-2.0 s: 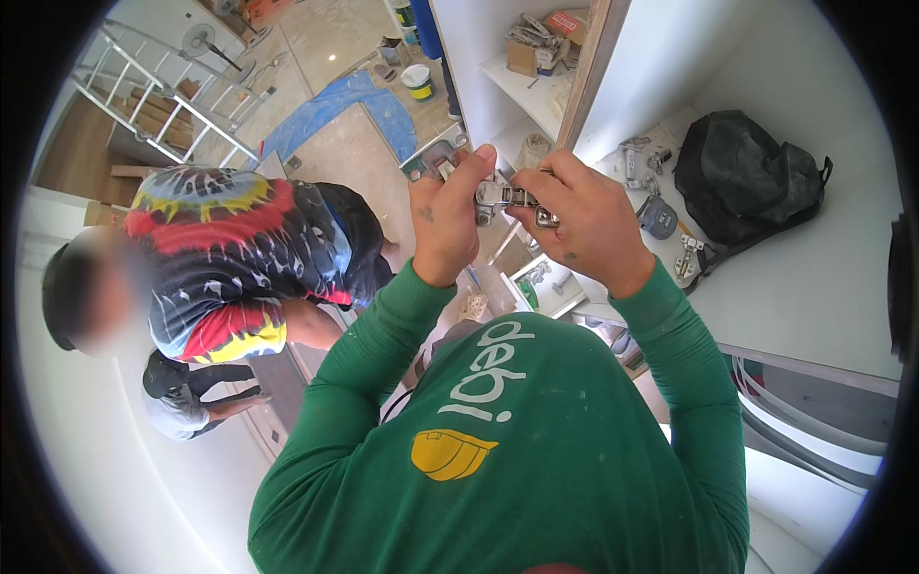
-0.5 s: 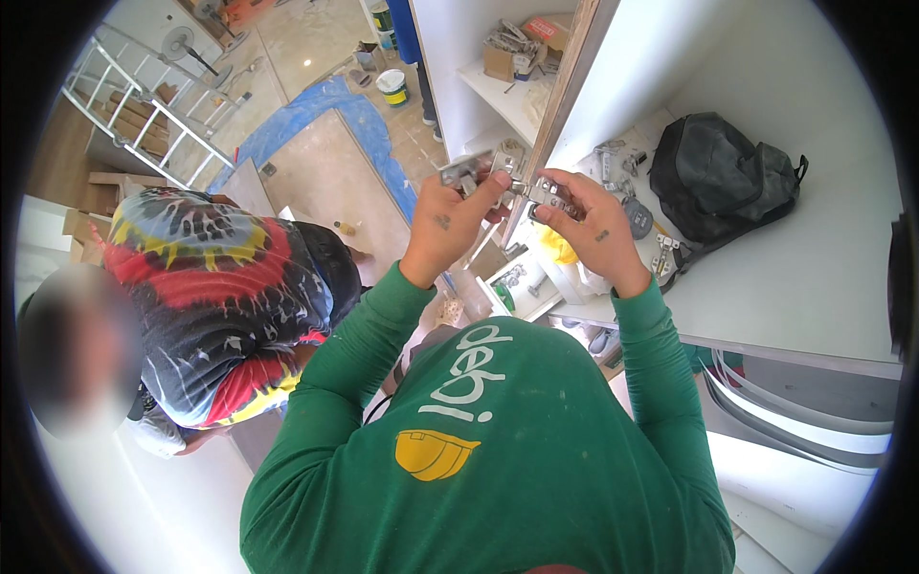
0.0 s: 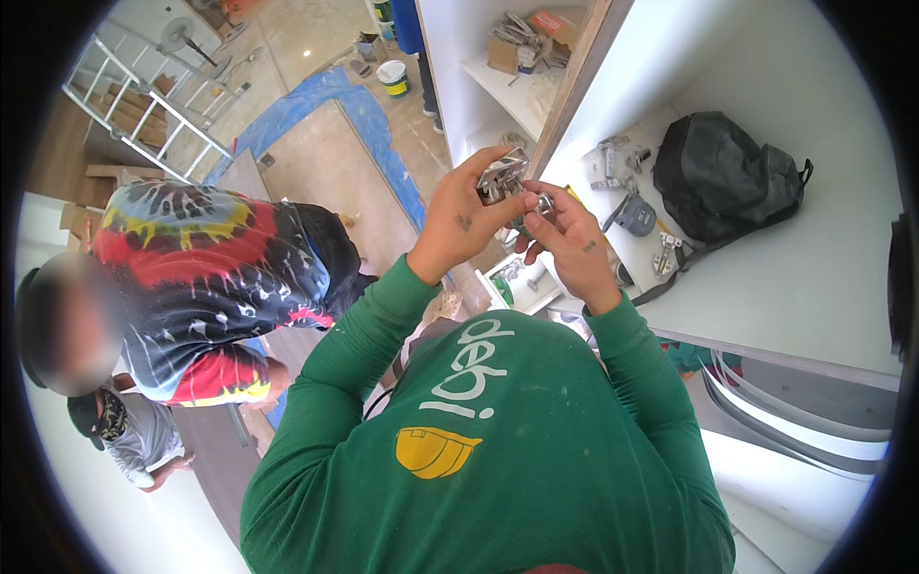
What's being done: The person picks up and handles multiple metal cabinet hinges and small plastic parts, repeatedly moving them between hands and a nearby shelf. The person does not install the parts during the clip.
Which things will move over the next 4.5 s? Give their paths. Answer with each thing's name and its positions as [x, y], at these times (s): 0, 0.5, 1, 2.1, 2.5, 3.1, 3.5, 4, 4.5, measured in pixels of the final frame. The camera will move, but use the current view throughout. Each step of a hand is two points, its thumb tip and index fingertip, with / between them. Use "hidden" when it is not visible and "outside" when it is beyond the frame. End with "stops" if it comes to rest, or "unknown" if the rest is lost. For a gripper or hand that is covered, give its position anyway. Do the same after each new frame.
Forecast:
metal cabinet hinge: [541, 205] [610, 284] [657, 288] [545, 239] [535, 250] [545, 259] [552, 258] [563, 237] [562, 221]
metal cabinet hinge: [500, 179] [590, 222] [648, 172] [620, 181] stops
left hand: [533, 201]/[511, 154] [595, 237]/[586, 218] [645, 171]/[647, 154] [532, 261]/[555, 198] [514, 270]/[551, 218] [524, 265]/[573, 232] [526, 256]/[582, 238] [522, 226]/[568, 192] [534, 212]/[567, 181]
right hand: [527, 216]/[520, 189] [611, 290]/[609, 280] [664, 307]/[652, 299] [559, 242]/[547, 256] [548, 248]/[537, 264] [549, 256]/[536, 263] [549, 260]/[543, 261] [554, 261]/[552, 238] [557, 250]/[552, 222]

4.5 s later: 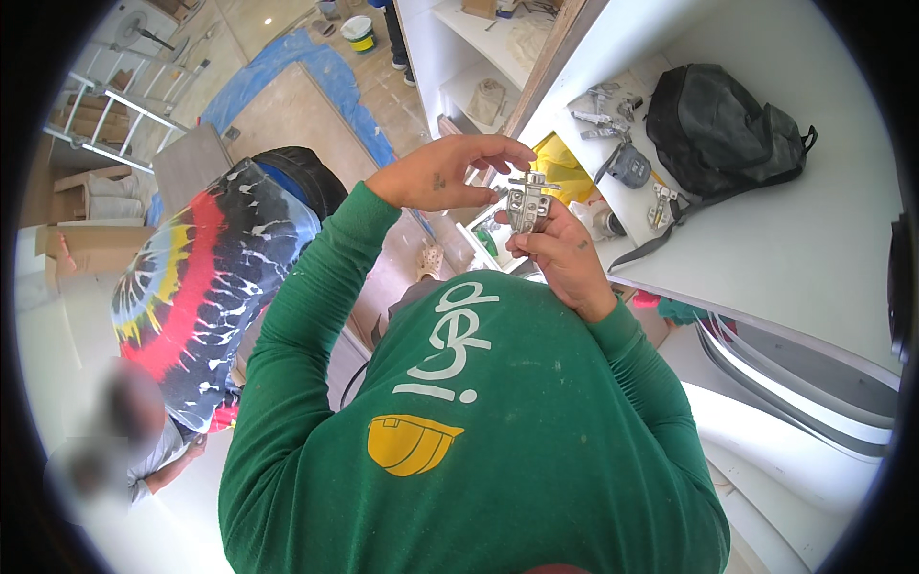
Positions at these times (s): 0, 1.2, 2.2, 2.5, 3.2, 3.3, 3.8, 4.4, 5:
metal cabinet hinge: [527, 204] [513, 223] [493, 258] [494, 244] [495, 236] [495, 241] [498, 283] [483, 263] [510, 237]
left hand: [492, 200]/[531, 158] [485, 228]/[517, 203] [463, 259]/[482, 246] [470, 252]/[500, 227] [468, 248]/[497, 212] [466, 247]/[483, 218] [466, 284]/[474, 265] [457, 287]/[492, 220] [491, 253]/[493, 220]
right hand: [520, 241]/[516, 203] [494, 249]/[501, 231] [493, 287]/[492, 258] [488, 271]/[494, 245] [481, 267]/[489, 236] [481, 270]/[489, 238] [503, 309]/[501, 273] [482, 293]/[490, 262] [491, 258]/[507, 226]

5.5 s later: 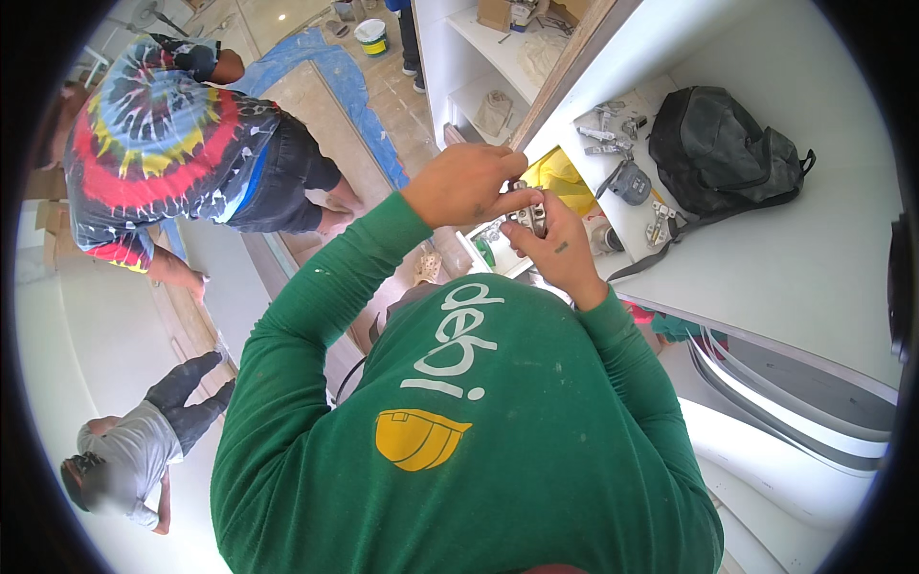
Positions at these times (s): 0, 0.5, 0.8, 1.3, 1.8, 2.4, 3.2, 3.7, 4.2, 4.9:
metal cabinet hinge: [531, 210] [524, 236] [520, 241] [515, 250] [513, 235] [515, 234] [496, 209] [502, 211] [495, 212] [488, 213]
left hand: [535, 199]/[509, 180] [533, 214]/[504, 203] [536, 214]/[496, 208] [534, 216]/[484, 212] [488, 134]/[474, 183] [489, 174]/[495, 197] [500, 239]/[508, 168] [503, 228]/[511, 171] [472, 255]/[498, 153] [462, 257]/[481, 159]
right hand: [507, 224]/[519, 209] [510, 253]/[513, 227] [509, 263]/[513, 237] [509, 277]/[509, 242] [545, 245]/[498, 231] [539, 228]/[499, 235] [490, 253]/[485, 225] [492, 240]/[487, 221] [491, 238]/[488, 209] [479, 255]/[482, 207]

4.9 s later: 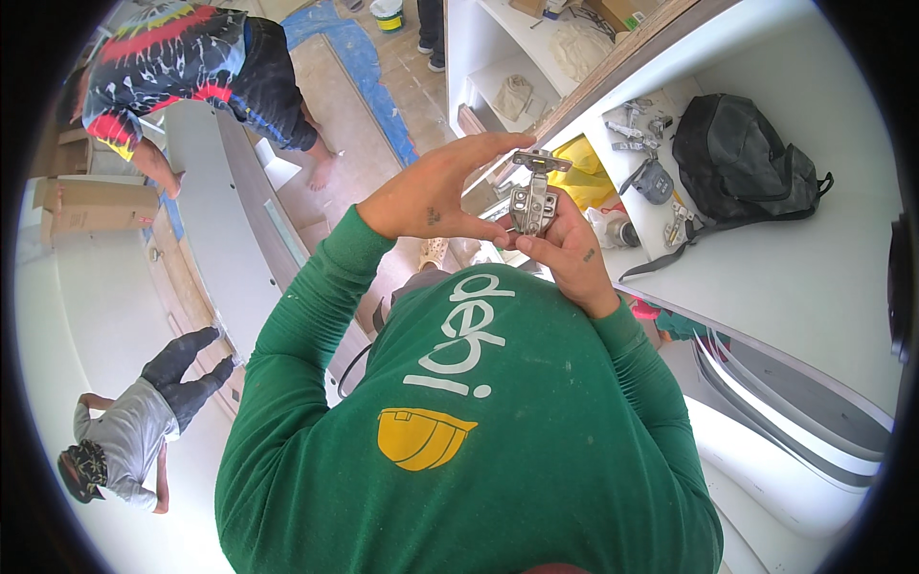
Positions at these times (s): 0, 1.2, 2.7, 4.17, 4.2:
metal cabinet hinge: [533, 197] [537, 205] [541, 208] [501, 213] [502, 213]
left hand: [502, 239]/[534, 140] [514, 240]/[534, 153] [521, 235]/[542, 172] [487, 178]/[512, 181] [488, 178]/[514, 181]
right hand: [519, 238]/[523, 190] [576, 196]/[526, 192] [599, 192]/[532, 185] [658, 229]/[674, 231] [660, 231]/[675, 233]

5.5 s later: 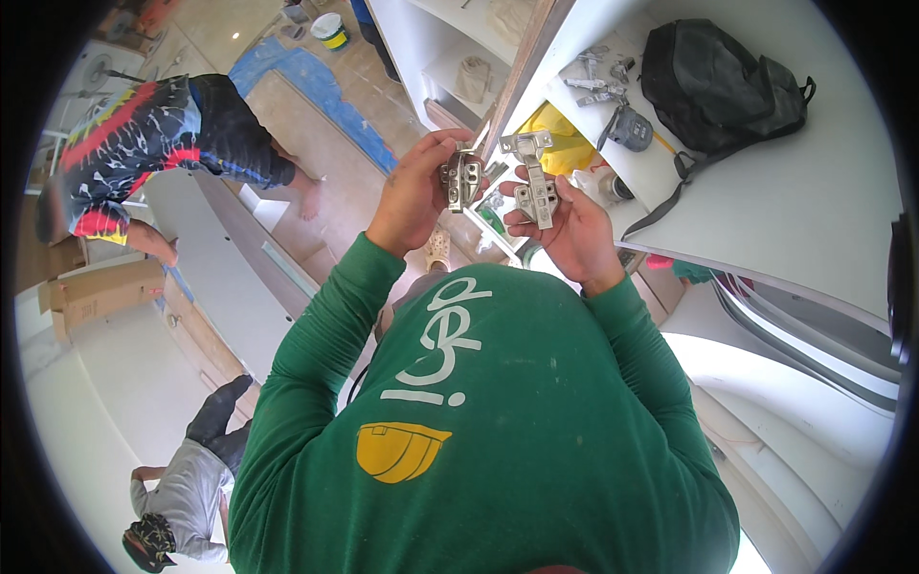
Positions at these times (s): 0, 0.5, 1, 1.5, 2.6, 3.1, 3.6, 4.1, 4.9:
metal cabinet hinge: [461, 178] [462, 177] [465, 175] [465, 171] [443, 158] [470, 170] [496, 161] [522, 161] [520, 159]
metal cabinet hinge: [534, 177] [536, 180] [535, 184] [528, 178] [535, 163] [540, 160] [672, 158] stops
left hand: [444, 142]/[469, 136] [439, 137]/[471, 139] [444, 141]/[467, 133] [440, 139]/[465, 127] [434, 128]/[474, 133] [467, 128]/[485, 128] [492, 153]/[496, 124] [515, 155]/[518, 124] [508, 114]/[518, 138]
right hand: [562, 176]/[520, 171] [566, 177]/[519, 174] [558, 185]/[519, 180] [552, 182]/[522, 179] [535, 182]/[521, 164] [555, 174]/[532, 160] [663, 162]/[674, 164] [511, 193]/[506, 170] [509, 193]/[506, 163]

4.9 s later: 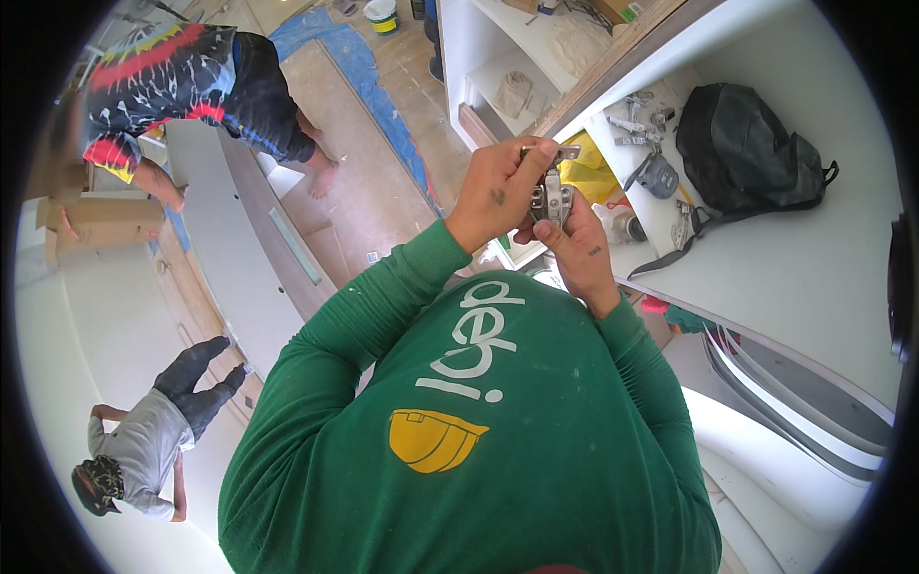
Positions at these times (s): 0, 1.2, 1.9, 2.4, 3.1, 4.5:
metal cabinet hinge: [551, 189] [560, 194] [572, 172] [586, 170] [613, 197] [601, 184]
metal cabinet hinge: [686, 222] [686, 222] [703, 206] [701, 214] [658, 160] [641, 144]
left hand: [551, 144]/[553, 168] [522, 157]/[543, 186] [543, 132]/[555, 151] [556, 125]/[570, 151] [591, 143]/[595, 171] [577, 140]/[584, 164]
right hand: [534, 221]/[536, 190] [618, 164]/[552, 185] [675, 203]/[686, 202] [679, 221]/[683, 221] [631, 183]/[619, 169] [621, 171]/[607, 157]

